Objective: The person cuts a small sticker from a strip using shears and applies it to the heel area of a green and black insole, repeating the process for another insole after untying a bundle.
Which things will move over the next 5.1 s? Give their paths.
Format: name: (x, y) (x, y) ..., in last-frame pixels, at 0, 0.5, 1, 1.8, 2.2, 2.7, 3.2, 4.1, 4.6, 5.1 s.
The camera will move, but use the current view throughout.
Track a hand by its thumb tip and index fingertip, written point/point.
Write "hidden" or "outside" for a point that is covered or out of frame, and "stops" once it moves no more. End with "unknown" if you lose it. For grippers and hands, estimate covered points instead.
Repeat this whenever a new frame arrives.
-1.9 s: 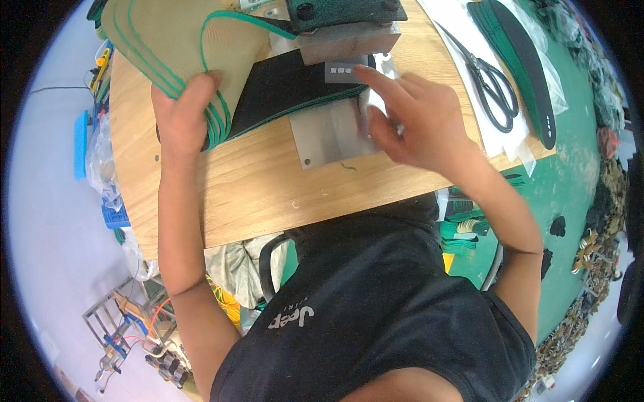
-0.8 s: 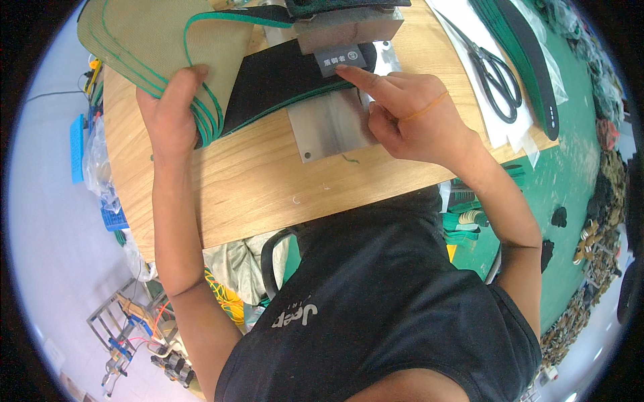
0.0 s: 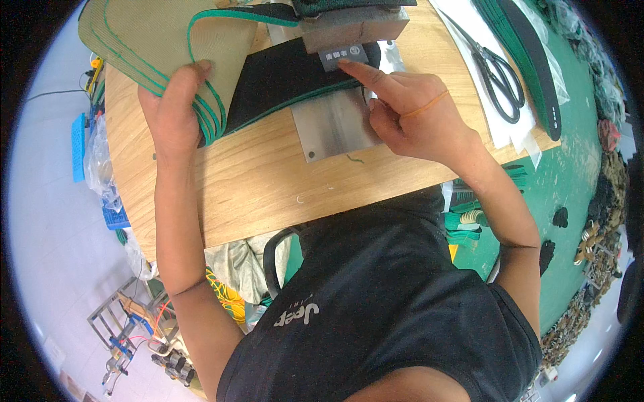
stack of green and black insoles: (226, 80) (222, 82) (231, 84) (263, 71) (263, 84) stops
black shears: (489, 68) (489, 68) (489, 68) (489, 68) (489, 68) (489, 68) (489, 68) (479, 56) (487, 65) (516, 180)
long clear strip of logo stickers: hidden hidden hidden hidden hidden hidden hidden (434, 172) (423, 146) (418, 147)
left hand: (195, 66)/(199, 57) (186, 59)/(185, 49) (205, 56)/(204, 48) (259, 79)/(232, 35) (148, 93)/(122, 40) (118, 205)/(100, 176) (358, 221)/(326, 57) (440, 140)/(445, 142) (421, 105)/(426, 98) (412, 111)/(420, 101)
right hand: (386, 100)/(351, 63) (376, 116)/(360, 87) (503, 110)/(509, 79) outside outside outside unknown

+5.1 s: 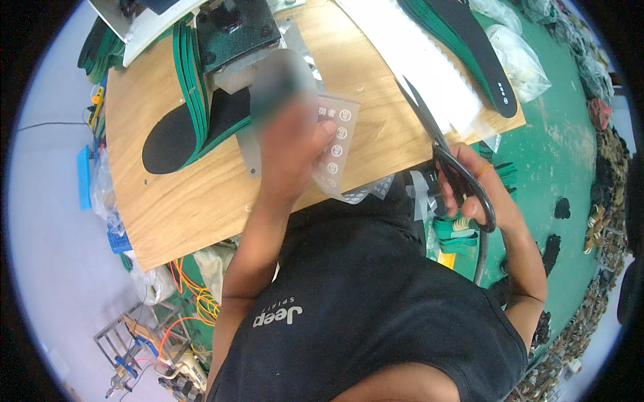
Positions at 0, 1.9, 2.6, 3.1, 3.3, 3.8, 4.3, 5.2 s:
stack of green and black insoles: (203, 123) (203, 123) (204, 122) (210, 112) (205, 121) (198, 126) (212, 110) (178, 118)
black shears: (448, 163) (453, 161) (434, 60) stops
small clear logo sticker film: (269, 86) (269, 86) (269, 86) (270, 111) (426, 173) hidden hidden hidden
long clear strip of logo stickers: (334, 151) (365, 173) (224, 197) (226, 194) (217, 201) (334, 226) (293, 257) (284, 151)
left hand: (320, 121)/(331, 110) (370, 147)/(372, 146) (207, 166)/(205, 157) (206, 151)/(203, 148) (195, 175)/(194, 170) (234, 184)/(169, 130) (227, 137)/(204, 79) (152, 125)/(149, 106)
right hand: (467, 215)/(441, 171) (438, 190)/(452, 169) (320, 130)/(297, 94) (316, 120)/(312, 109) (461, 173)/(461, 158) (328, 233)/(321, 219) (306, 262)/(305, 260) (278, 118)/(283, 134)

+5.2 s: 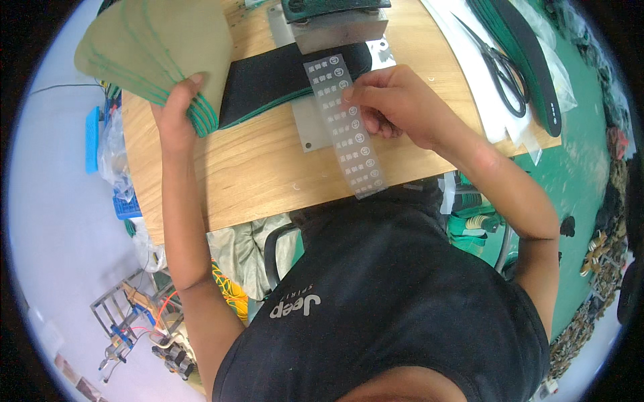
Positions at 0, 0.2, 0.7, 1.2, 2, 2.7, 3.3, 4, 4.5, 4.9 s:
stack of green and black insoles: (219, 75) (225, 78) (232, 72) (235, 66) (245, 61) (247, 60) (249, 58) (250, 63) (252, 62) (254, 68)
long clear strip of logo stickers: (346, 129) (347, 126) (345, 122) (351, 119) (357, 117) (356, 119) (357, 120) stops
left hand: (188, 80)/(184, 59) (204, 78)/(209, 69) (227, 69)/(229, 64) (224, 57)/(223, 49) (246, 66)/(243, 68) (247, 65)/(243, 74) (249, 67)/(244, 73) (251, 68)/(246, 80) (254, 70)/(246, 77) (272, 85)/(255, 62)
right hand: (346, 91)/(346, 109) (347, 83)/(353, 104) (356, 89)/(354, 103) (359, 83)/(364, 108) (363, 79)/(372, 107) (363, 79)/(369, 105) (363, 82)/(368, 109) (363, 84)/(368, 111) (364, 86)/(369, 110) (364, 84)/(372, 114)

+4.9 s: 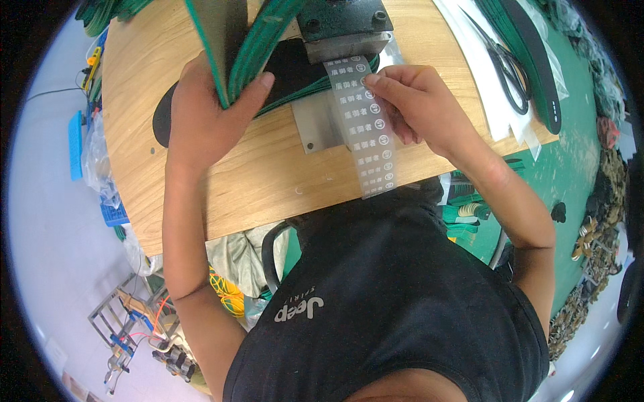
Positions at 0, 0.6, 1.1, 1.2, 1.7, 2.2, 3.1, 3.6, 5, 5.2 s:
stack of green and black insoles: (247, 60) (269, 60) (216, 66) (216, 69) (218, 68) (220, 69) (264, 58) (202, 71) (210, 73) (210, 71)
long clear strip of logo stickers: (364, 121) (399, 118) (363, 114) (365, 114) (359, 116) (363, 119) (403, 114) (358, 118) stops
left hand: (267, 79)/(247, 53) (269, 95)/(249, 27) (197, 80)/(191, 65) (199, 80)/(193, 63) (205, 79)/(194, 61) (211, 76)/(205, 65) (241, 84)/(234, 57) (189, 80)/(167, 56) (201, 80)/(182, 57) (201, 78)/(181, 58)
right hand: (370, 78)/(377, 109) (417, 95)/(406, 114) (366, 72)/(370, 99) (369, 74)/(373, 100) (359, 76)/(367, 106) (361, 77)/(367, 103) (422, 74)/(416, 96) (360, 77)/(368, 102) stops

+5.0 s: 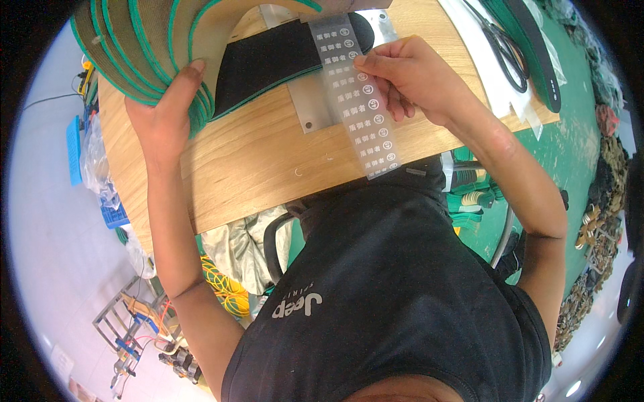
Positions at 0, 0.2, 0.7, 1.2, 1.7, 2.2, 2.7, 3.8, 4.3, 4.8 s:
stack of green and black insoles: (206, 58) (206, 56) (208, 57) (243, 44) (266, 45) (203, 55) (197, 60) (222, 52) (265, 48) (220, 59)
long clear strip of logo stickers: (355, 98) (358, 96) (359, 97) (358, 102) (399, 97) (367, 97) (360, 100) (364, 104) (395, 99) (383, 103)
left hand: (197, 65)/(178, 45) (197, 62)/(177, 45) (199, 65)/(186, 50) (251, 84)/(226, 43) (253, 85)/(232, 21) (186, 67)/(168, 50) (184, 72)/(161, 52) (234, 82)/(201, 43) (259, 87)/(237, 38) (202, 78)/(183, 55)
right hand: (357, 58)/(364, 83) (358, 57)/(367, 84) (362, 59)/(371, 86) (358, 58)/(368, 86) (415, 58)/(408, 76) (368, 57)/(375, 82) (359, 58)/(366, 83) (359, 60)/(367, 88) (412, 56)/(404, 74) (375, 54)/(381, 77)

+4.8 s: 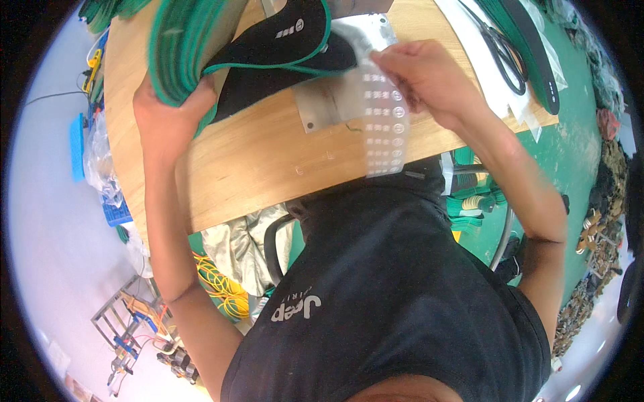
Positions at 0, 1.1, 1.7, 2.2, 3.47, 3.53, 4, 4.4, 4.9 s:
stack of green and black insoles: (226, 60) (201, 67) (209, 63) (211, 61) (180, 60) (169, 63) (164, 104) (241, 169) (137, 142)
stack of green and black insoles: (524, 38) (524, 38) (524, 38) (524, 38) (527, 44) (523, 43) (586, 59) hidden (154, 243)
long clear strip of logo stickers: (383, 106) (360, 108) (359, 101) (362, 108) (434, 70) (434, 70) (434, 70) hidden hidden
left hand: (209, 78)/(191, 55) (190, 75)/(165, 57) (197, 69)/(180, 60) (203, 72)/(188, 64) (160, 121)/(138, 85) (152, 117)/(129, 82) (125, 168)/(98, 136) (160, 164)/(155, 142) (155, 260)/(90, 203)
right hand: (376, 58)/(382, 81) (357, 62)/(367, 89) (364, 58)/(374, 89) (364, 68)/(370, 89) (523, 31)/(526, 43) (523, 31)/(524, 39) (600, 89)/(590, 67) (161, 221)/(140, 124) (212, 153)/(133, 99)

